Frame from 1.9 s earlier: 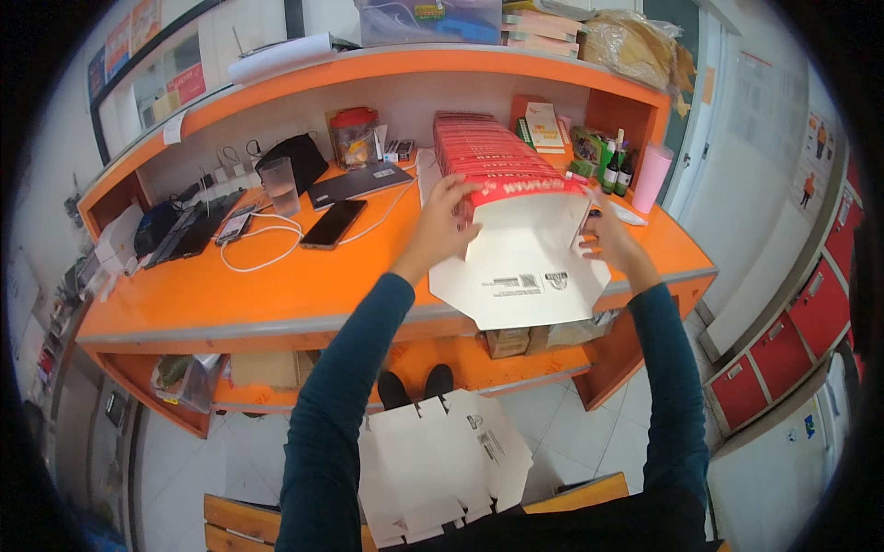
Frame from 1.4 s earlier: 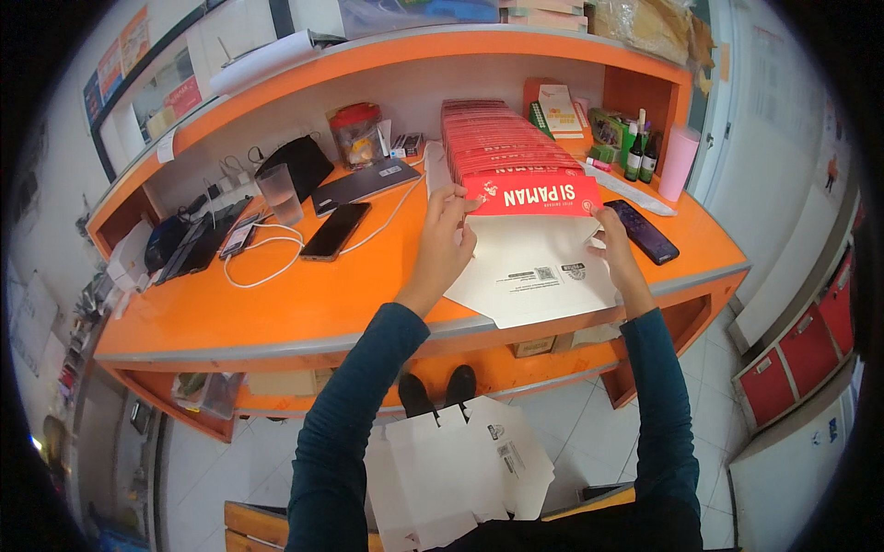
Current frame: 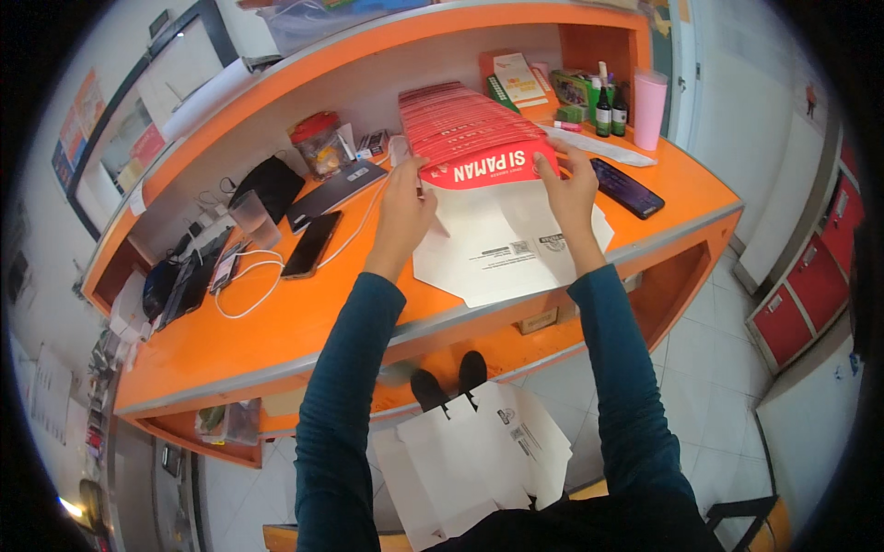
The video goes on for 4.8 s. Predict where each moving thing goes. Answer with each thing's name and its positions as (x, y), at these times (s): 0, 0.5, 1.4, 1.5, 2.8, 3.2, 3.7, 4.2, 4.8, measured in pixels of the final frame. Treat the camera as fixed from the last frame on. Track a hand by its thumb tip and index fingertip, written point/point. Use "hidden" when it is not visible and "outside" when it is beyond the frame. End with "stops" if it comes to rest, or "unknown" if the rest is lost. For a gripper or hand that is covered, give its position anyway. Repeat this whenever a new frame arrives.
red and white cardboard food box: (467, 462) (467, 462) (467, 462) (467, 462) (471, 467) (462, 469) (468, 441) (455, 461) (457, 460)
stack of flat white box blanks: hidden hidden hidden hidden (459, 541) (459, 541) (467, 505) (379, 547) (379, 547)
left hand: (429, 192)/(425, 159) (418, 198)/(421, 159) (425, 160)/(426, 152) (425, 158)/(427, 151) (440, 542)/(436, 536) (442, 513)/(436, 511) (432, 507)/(415, 494) (430, 499)/(418, 481) (441, 515)/(456, 508)
right hand: (540, 155)/(549, 141) (541, 158)/(545, 147) (543, 145)/(538, 134) (542, 142)/(539, 133) (491, 492)/(492, 494) (473, 490)/(475, 490) (490, 457)/(492, 457) (459, 489)/(457, 476) (475, 474)/(478, 464)

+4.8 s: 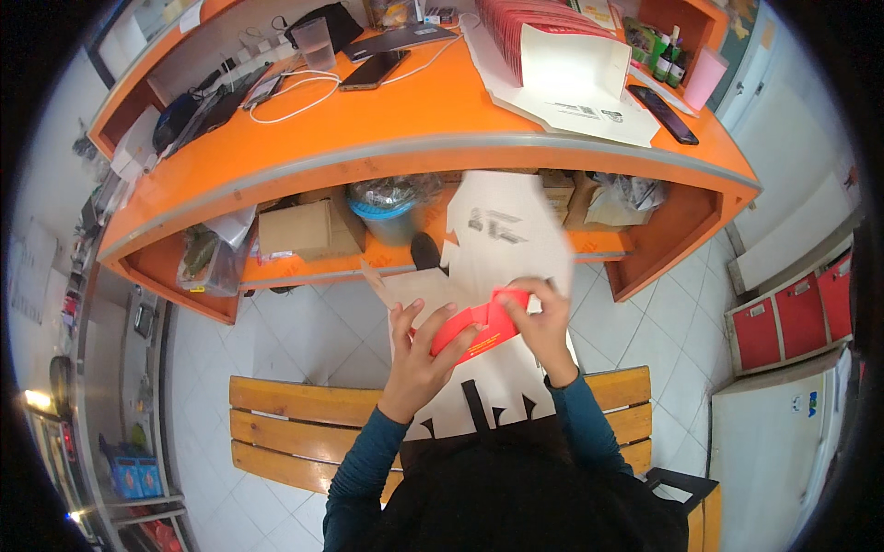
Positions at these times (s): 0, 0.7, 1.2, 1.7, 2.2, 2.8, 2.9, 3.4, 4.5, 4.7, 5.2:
red and white cardboard food box: (477, 290) (450, 311) (511, 301) (504, 298) (507, 295) (493, 284) (494, 287) (502, 281) (661, 168) (618, 72) (585, 94)
left hand: (451, 346)/(476, 331) (389, 318)/(368, 298) (536, 399)/(467, 365) (509, 421)/(498, 357) (509, 407)/(498, 350) (421, 311)/(446, 259) (465, 314)/(479, 279) (498, 315)/(484, 297) (581, 188)/(564, 85) (579, 57)/outside (522, 77)/(526, 33)
right hand: (498, 301)/(503, 290) (502, 383)/(514, 333) (550, 296)/(506, 271) (562, 295)/(523, 273) (556, 294)/(513, 272) (495, 347)/(485, 304) (497, 352)/(482, 314) (505, 369)/(527, 263) (773, 167)/(741, 140) (719, 66)/(678, 78) (641, 60)/(626, 72)

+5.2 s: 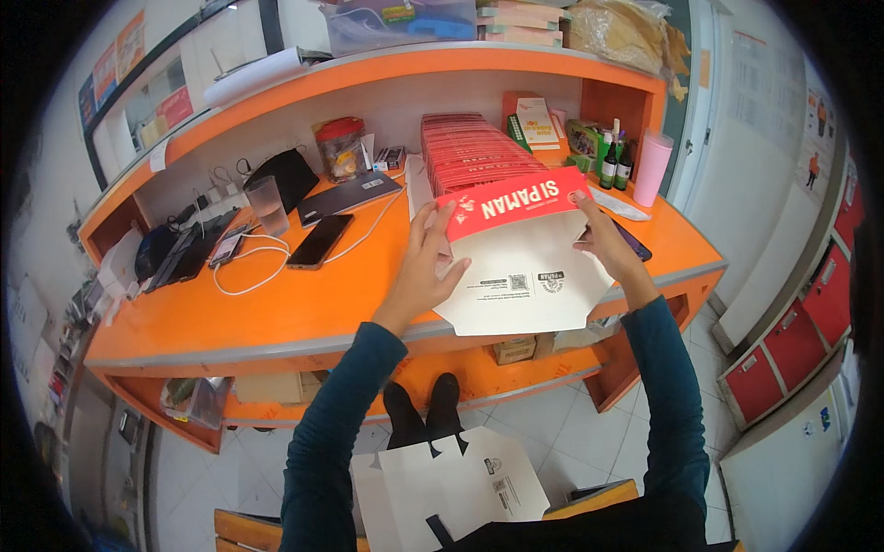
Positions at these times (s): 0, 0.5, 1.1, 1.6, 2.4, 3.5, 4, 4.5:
red and white cardboard food box: (522, 246) (514, 254) (527, 254) (535, 251) (530, 250) (524, 240) (509, 264) (509, 264)
left hand: (450, 252)/(447, 202) (440, 247)/(448, 201) (436, 241)/(448, 202) (458, 205)/(460, 183) (473, 207)/(462, 184) (460, 194)/(455, 177) (399, 490)/(381, 469) (378, 499)/(366, 484)
right hand: (574, 196)/(562, 208) (570, 207)/(558, 221) (455, 239)/(469, 205) (480, 232)/(488, 205) (565, 194)/(574, 188) (538, 194)/(553, 176) (523, 465)/(554, 441) (510, 496)/(523, 489)

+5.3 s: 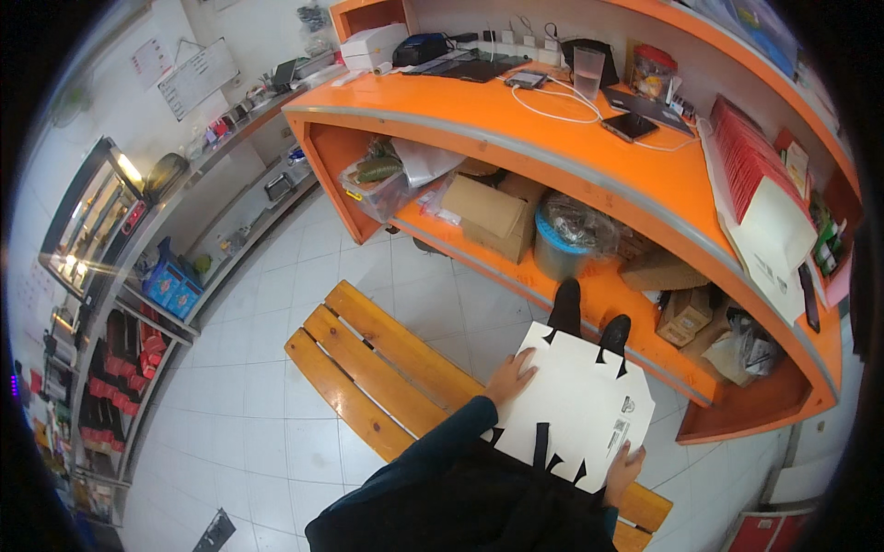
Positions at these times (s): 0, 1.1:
left hand: (535, 369)/(532, 348) (478, 445)/(504, 414)
right hand: (628, 445)/(641, 444) (538, 452)/(561, 408)

